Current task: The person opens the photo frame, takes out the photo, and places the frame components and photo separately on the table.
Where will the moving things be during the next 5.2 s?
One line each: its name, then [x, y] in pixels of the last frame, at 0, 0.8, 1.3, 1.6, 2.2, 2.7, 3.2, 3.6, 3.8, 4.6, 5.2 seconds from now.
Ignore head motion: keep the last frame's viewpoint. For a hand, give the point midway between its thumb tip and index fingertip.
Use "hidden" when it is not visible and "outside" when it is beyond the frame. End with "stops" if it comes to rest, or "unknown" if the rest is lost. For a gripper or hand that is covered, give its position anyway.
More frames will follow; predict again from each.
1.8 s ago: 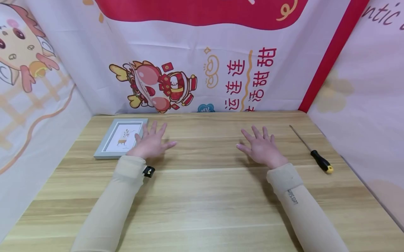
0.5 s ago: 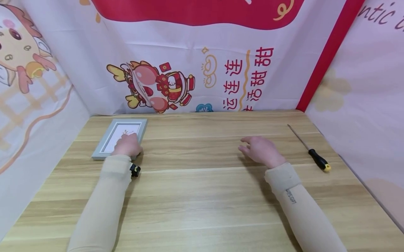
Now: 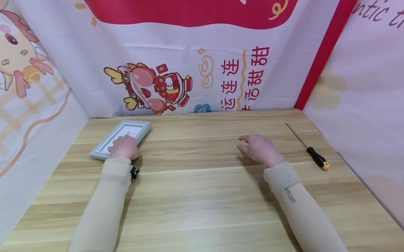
gray-white photo frame: [122, 139] [136, 108] [155, 105] [168, 105] [198, 119] [212, 132] [213, 141] [213, 149] [212, 151] [209, 159] [209, 160]
left hand: [132, 147] [128, 125] [143, 112] [155, 115] [183, 126] [197, 137] [198, 140] [198, 154] [197, 155] [194, 165] [193, 167]
right hand: [236, 142] [235, 141] [233, 137] [232, 132] [228, 126] [227, 130] [227, 137] [225, 145] [223, 150] [222, 160] [221, 163]

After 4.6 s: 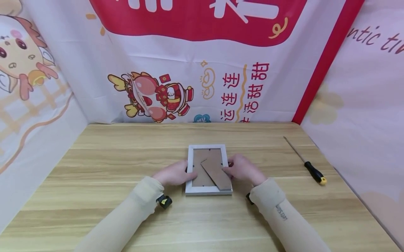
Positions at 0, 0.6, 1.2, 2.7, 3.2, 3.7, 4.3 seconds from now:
black and yellow screwdriver: [306, 162] [306, 162] [306, 162] [306, 162] [304, 165] [305, 154] [272, 138]
right hand: [220, 170] [220, 172] [221, 169] [302, 161] [300, 167] [301, 156] [267, 143]

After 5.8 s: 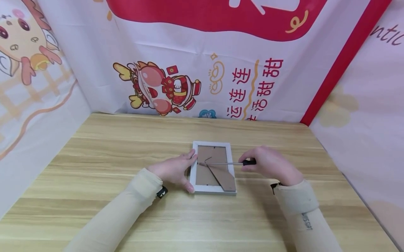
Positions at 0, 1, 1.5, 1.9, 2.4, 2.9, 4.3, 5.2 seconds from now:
black and yellow screwdriver: [241, 163] [238, 164] [236, 164] [234, 160] [225, 153] [215, 149] [230, 148] [216, 143]
right hand: [237, 168] [233, 169] [232, 168] [232, 167] [226, 157] [216, 149] [228, 153] [217, 147]

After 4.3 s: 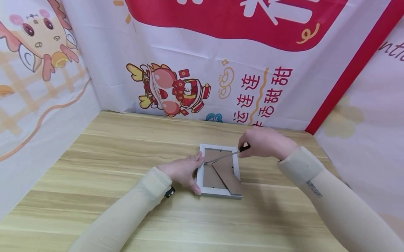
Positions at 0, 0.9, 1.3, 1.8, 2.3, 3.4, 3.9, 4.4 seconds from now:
black and yellow screwdriver: [239, 151] [227, 146] [219, 144] [216, 144] [213, 144] [217, 144] [212, 144] [210, 145]
right hand: [237, 156] [227, 150] [220, 145] [216, 142] [213, 142] [218, 142] [212, 141] [210, 141]

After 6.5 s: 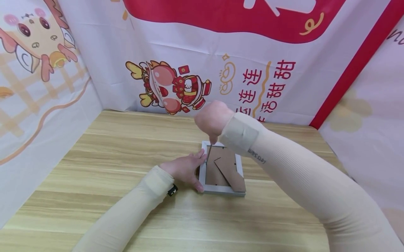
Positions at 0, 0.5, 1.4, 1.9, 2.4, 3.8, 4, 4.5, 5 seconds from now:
black and yellow screwdriver: [211, 143] [217, 142] [261, 135] [280, 143] [290, 152] [290, 167] stops
right hand: [211, 138] [217, 139] [257, 142] [272, 147] [284, 156] [283, 170] [284, 168] [268, 163] [243, 180]

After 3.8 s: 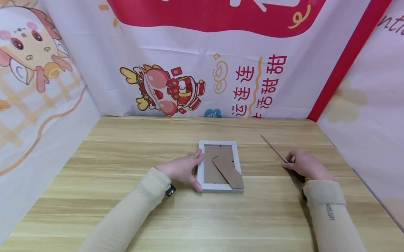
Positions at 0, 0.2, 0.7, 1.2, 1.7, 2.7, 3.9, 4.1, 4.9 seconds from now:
gray-white photo frame: [220, 165] [220, 165] [220, 165] [220, 165] [219, 166] [221, 164] [227, 173] stops
right hand: [280, 165] [281, 163] [264, 159] [240, 177] [236, 188] [242, 158] [241, 157] [242, 157] [276, 148]

